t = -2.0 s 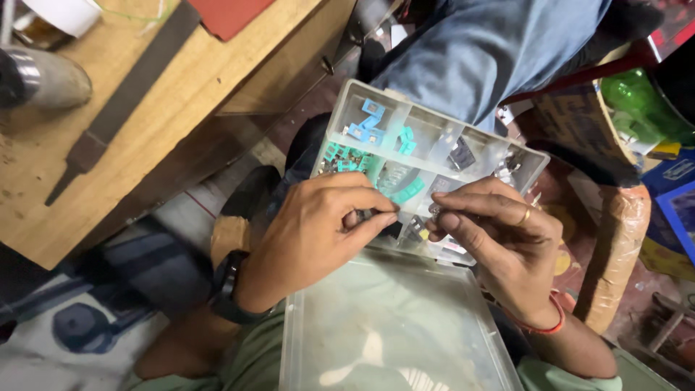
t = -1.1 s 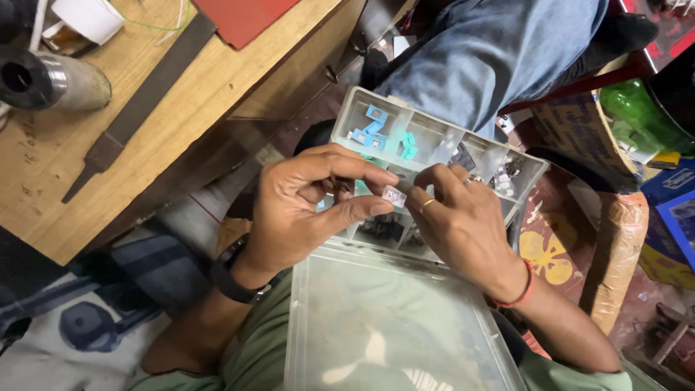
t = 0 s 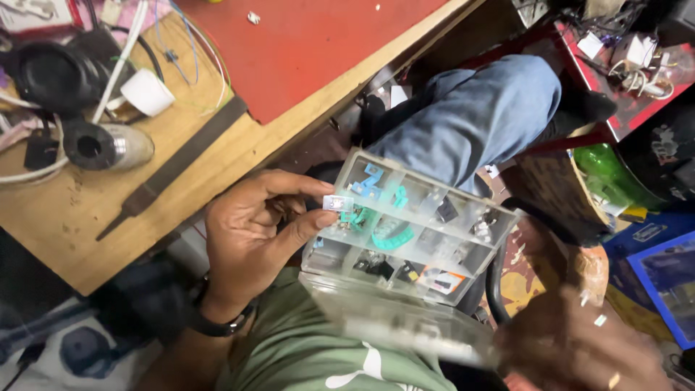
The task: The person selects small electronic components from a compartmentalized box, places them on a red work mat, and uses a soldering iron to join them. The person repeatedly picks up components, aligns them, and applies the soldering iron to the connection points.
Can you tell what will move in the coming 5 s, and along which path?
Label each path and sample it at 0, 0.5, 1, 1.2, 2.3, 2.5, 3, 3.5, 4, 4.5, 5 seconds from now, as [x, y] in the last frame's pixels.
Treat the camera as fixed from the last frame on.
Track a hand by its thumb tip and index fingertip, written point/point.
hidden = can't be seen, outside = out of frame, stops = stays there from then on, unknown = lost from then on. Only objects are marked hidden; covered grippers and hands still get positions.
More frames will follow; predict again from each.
clear plastic compartment box: [404, 241] [394, 212] stops
tiny clear plastic packet: [337, 203] [420, 156] outside outside outside outside outside outside outside outside hidden
left hand: [327, 218]/[320, 185] [421, 170]/[413, 143] [359, 20]/outside outside outside outside outside outside outside outside outside
right hand: [523, 326]/[526, 305] [445, 170]/[471, 143] [391, 6]/outside outside outside outside outside outside outside outside outside

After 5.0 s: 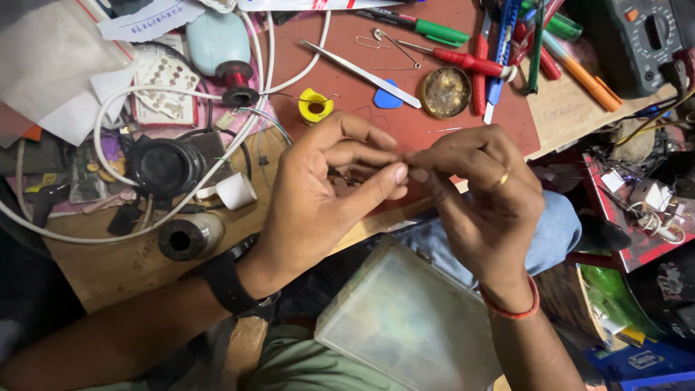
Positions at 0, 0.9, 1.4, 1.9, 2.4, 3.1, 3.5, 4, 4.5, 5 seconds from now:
small phone circuit board: [350, 177] [436, 194] [435, 209] [439, 215] [438, 213] [435, 216] [434, 222] [434, 230] [434, 223] [436, 224]
left hand: [399, 171]/[389, 146] [410, 206]/[432, 163] [407, 225]/[426, 195] [409, 232]/[424, 203] [411, 234]/[426, 203] [410, 222]/[432, 198] [425, 247]/[451, 210] [418, 245]/[436, 221] [411, 239]/[431, 218] [415, 237]/[434, 217]
right hand: [418, 167]/[425, 158] [467, 217]/[484, 210] [450, 215]/[501, 195] [453, 217]/[499, 190] [448, 222]/[489, 185] [456, 214]/[470, 206] [452, 222]/[469, 208] [448, 227]/[465, 214] stops

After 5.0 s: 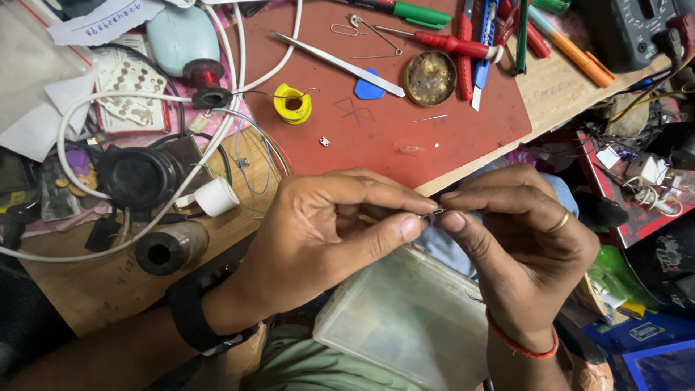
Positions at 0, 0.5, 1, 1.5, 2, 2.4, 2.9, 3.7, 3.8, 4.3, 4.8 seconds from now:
small phone circuit board: [430, 214] [426, 212] [427, 214] [426, 214] [426, 225] [424, 225] [420, 225] [423, 237] [424, 244] [421, 244] [419, 238]
left hand: [408, 230]/[428, 208] [399, 213]/[426, 203] [400, 220]/[425, 205] [398, 219]/[424, 205] [411, 248]/[433, 214] [413, 246]/[434, 212] [416, 244]/[428, 209] [415, 259]/[421, 230] [414, 264]/[419, 245] [408, 262]/[411, 240] [404, 257]/[408, 238]
right hand: [443, 211]/[459, 201] [446, 208]/[458, 196] [446, 210]/[458, 202] [447, 209]/[456, 202] [447, 212]/[458, 206] [447, 212]/[457, 203] [451, 218]/[460, 205] [445, 233]/[454, 230] [442, 241]/[452, 236] [437, 243]/[447, 232] [437, 243]/[459, 210]

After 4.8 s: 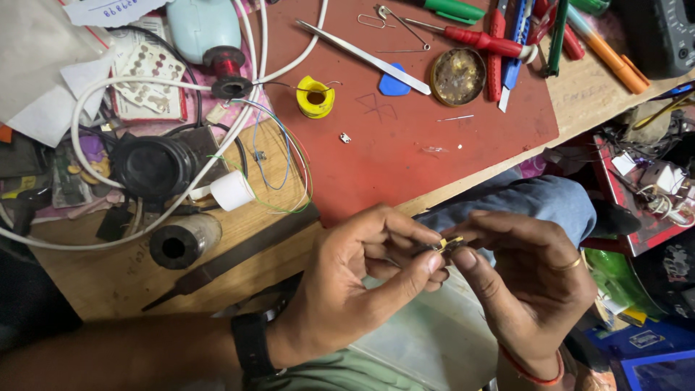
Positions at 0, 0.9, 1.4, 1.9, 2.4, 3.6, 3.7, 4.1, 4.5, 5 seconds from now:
clear plastic compartment box: [432, 337] [432, 337] [432, 337] [432, 337] [432, 337] [432, 337] [432, 337] [432, 337] [432, 337] [448, 340]
small phone circuit board: [444, 245] [443, 248] [446, 252] [446, 250] [447, 248] [428, 193] [426, 191] [398, 173] [386, 173] [382, 190]
left hand: [429, 265]/[433, 245] [435, 270]/[437, 246] [436, 272]/[440, 249] [434, 270]/[440, 247] [435, 270]/[439, 245] [411, 200]/[419, 184] [405, 188]/[417, 174] [324, 165]/[323, 138] [342, 185]/[326, 149] [409, 309]/[442, 266]
right hand: [461, 251]/[487, 218] [462, 259]/[480, 247] [461, 257]/[477, 249] [461, 253]/[477, 250] [466, 251]/[476, 249] [454, 195]/[470, 180] [458, 191]/[472, 180] [433, 181]/[435, 166] [419, 186]/[421, 163] [543, 322]/[546, 295]

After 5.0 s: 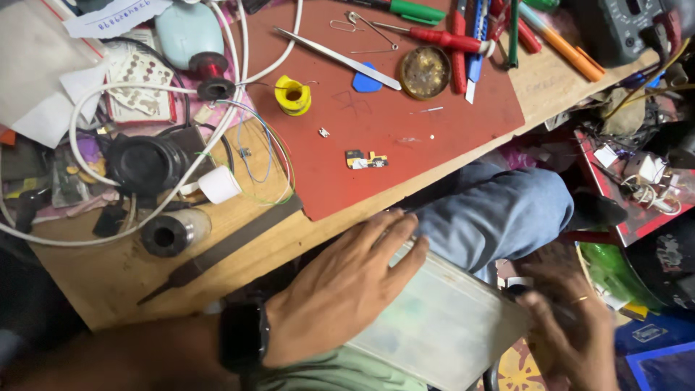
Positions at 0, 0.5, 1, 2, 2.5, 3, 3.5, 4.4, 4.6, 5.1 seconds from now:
clear plastic compartment box: [429, 313] [450, 366] outside outside hidden hidden hidden hidden hidden hidden
small phone circuit board: [366, 161] [366, 161] [366, 161] [366, 161] [366, 161] [366, 161] [442, 139] [456, 118] stops
left hand: [388, 281]/[416, 237] [426, 301]/[429, 282] [575, 295]/[583, 277] unknown
right hand: [526, 298]/[527, 272] [502, 352]/[507, 321] outside outside outside [633, 180]/[657, 165] [455, 160]/[460, 140] [456, 156]/[465, 135] [455, 172]/[467, 152] [487, 105]/[489, 67]

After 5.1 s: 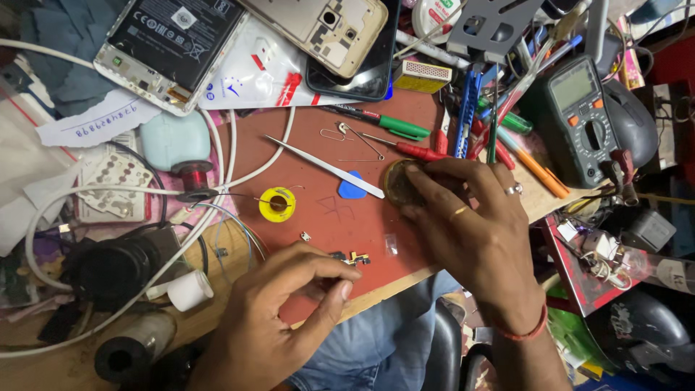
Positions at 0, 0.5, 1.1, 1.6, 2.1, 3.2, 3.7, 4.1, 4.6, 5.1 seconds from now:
tiny silver charging connector: hidden hidden [356, 272] [354, 271] hidden [351, 272] [342, 258] [342, 249] stops
orange-handled soldering iron: hidden hidden hidden hidden hidden hidden hidden hidden [524, 268] [510, 276]
left hand: [345, 288]/[348, 276] [341, 279]/[351, 263] [346, 289]/[353, 261] [345, 289]/[353, 261] [343, 288]/[353, 262] [341, 283]/[347, 266] [336, 268]/[339, 250] [335, 261]/[335, 244] [336, 257]/[335, 238] [337, 256]/[337, 238]
right hand: [417, 212]/[417, 174] [421, 231]/[436, 201] [362, 284]/[371, 267] [362, 280]/[370, 267] [374, 281]/[373, 270] unknown

